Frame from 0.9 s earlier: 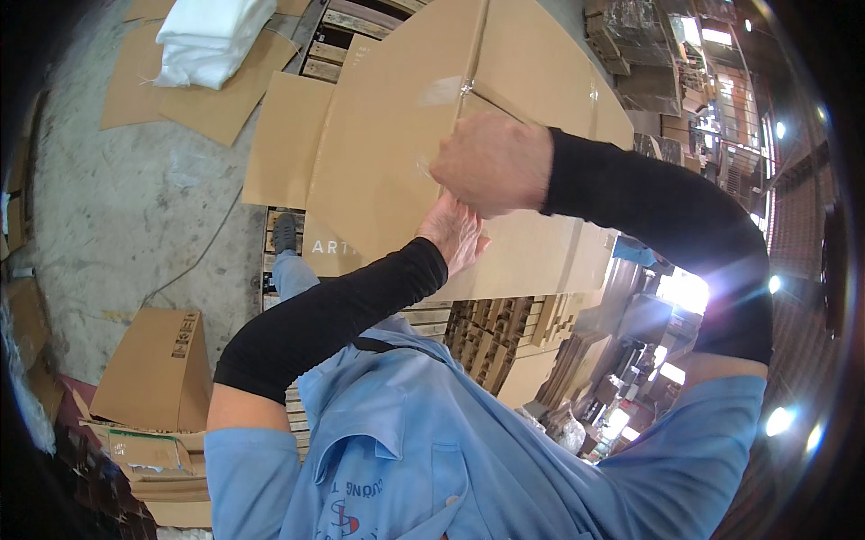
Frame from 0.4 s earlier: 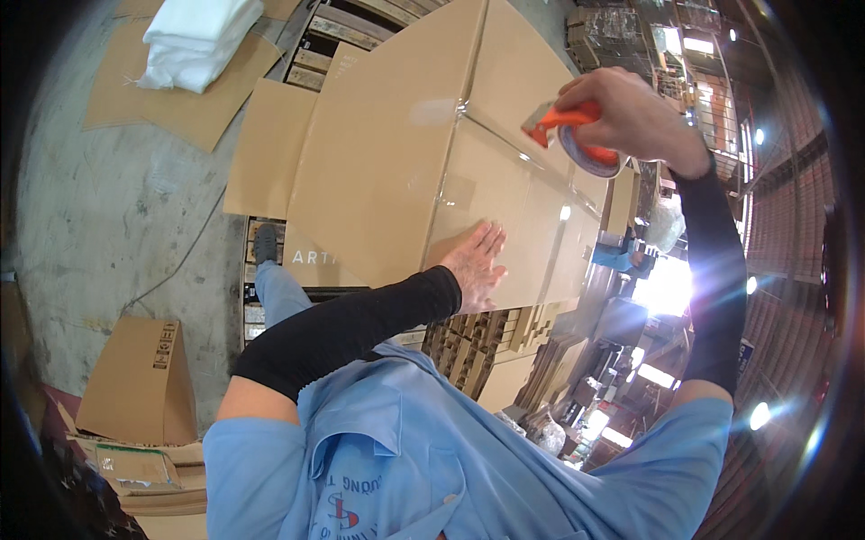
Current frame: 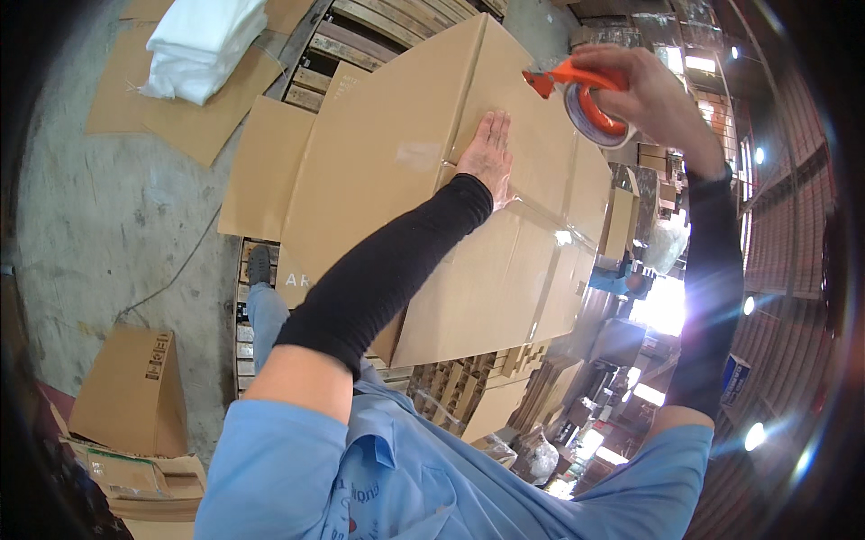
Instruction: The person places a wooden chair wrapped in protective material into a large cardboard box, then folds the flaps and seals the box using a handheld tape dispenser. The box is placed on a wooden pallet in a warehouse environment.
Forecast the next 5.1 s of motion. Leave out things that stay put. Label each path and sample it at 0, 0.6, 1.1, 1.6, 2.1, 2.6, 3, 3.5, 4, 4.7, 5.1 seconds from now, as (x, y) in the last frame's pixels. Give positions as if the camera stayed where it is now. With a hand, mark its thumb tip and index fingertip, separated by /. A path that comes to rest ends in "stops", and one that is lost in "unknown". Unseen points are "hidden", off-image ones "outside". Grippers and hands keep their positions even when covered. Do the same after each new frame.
orange handheld tape dispenser: (585, 99) (417, 99) (528, 97) (543, 130) (567, 167) (556, 306) (504, 401) (461, 437) (441, 409) (444, 405) (438, 422)
left hand: (515, 193)/(504, 149) (512, 196)/(505, 138) (512, 196)/(498, 159) (506, 163)/(495, 144) (498, 188)/(484, 152) (486, 246)/(485, 213) (464, 332)/(458, 296) (457, 404)/(452, 405) (437, 375)/(433, 376) (450, 398)/(458, 386) (433, 379)/(428, 381)
right hand: (605, 92)/(578, 59) (397, 92)/(400, 85) (544, 91)/(520, 86) (556, 129)/(530, 123) (567, 153)/(558, 142) (560, 318)/(572, 286) (504, 417)/(524, 396) (448, 449)/(469, 442) (423, 428)/(459, 414) (424, 420)/(469, 412) (419, 440)/(463, 428)

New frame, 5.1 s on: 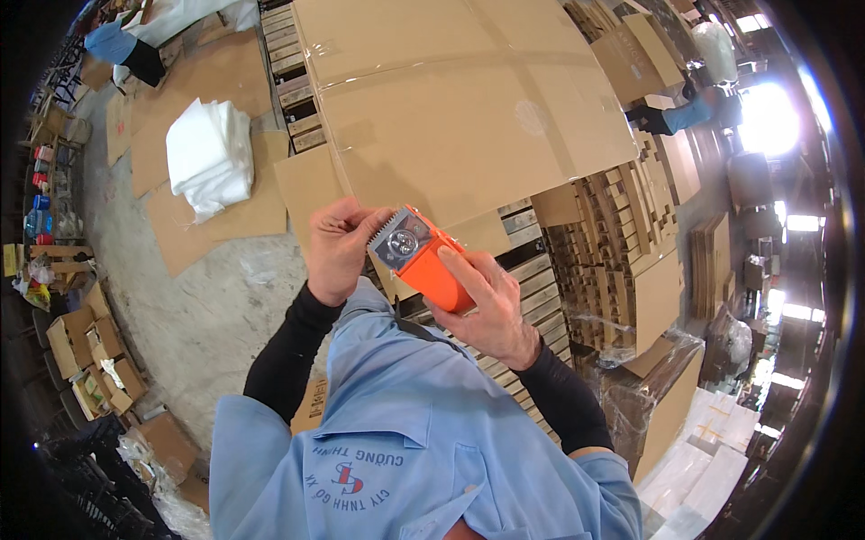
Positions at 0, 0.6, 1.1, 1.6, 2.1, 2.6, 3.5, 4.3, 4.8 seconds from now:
orange handheld tape dispenser: (424, 261) (415, 251) (340, 136) (292, 40) (283, 50) (288, 60) (300, 36) (292, 37) (303, 73)
left hand: (383, 214)/(382, 219) (371, 198)/(361, 196) (308, 84)/(292, 83) (281, 5)/(262, 3) (269, 4)/(254, 8) (278, 44)/(278, 52) (294, 10)/(274, 5) outside (329, 10)/(315, 10)
right hand: (436, 299)/(441, 250) (416, 293)/(433, 238) (328, 180)/(352, 117) (272, 63)/(306, 29) (263, 67)/(291, 41) (268, 81)/(294, 52) (277, 50)/(304, 32) (271, 51)/(297, 30) (284, 93)/(308, 66)

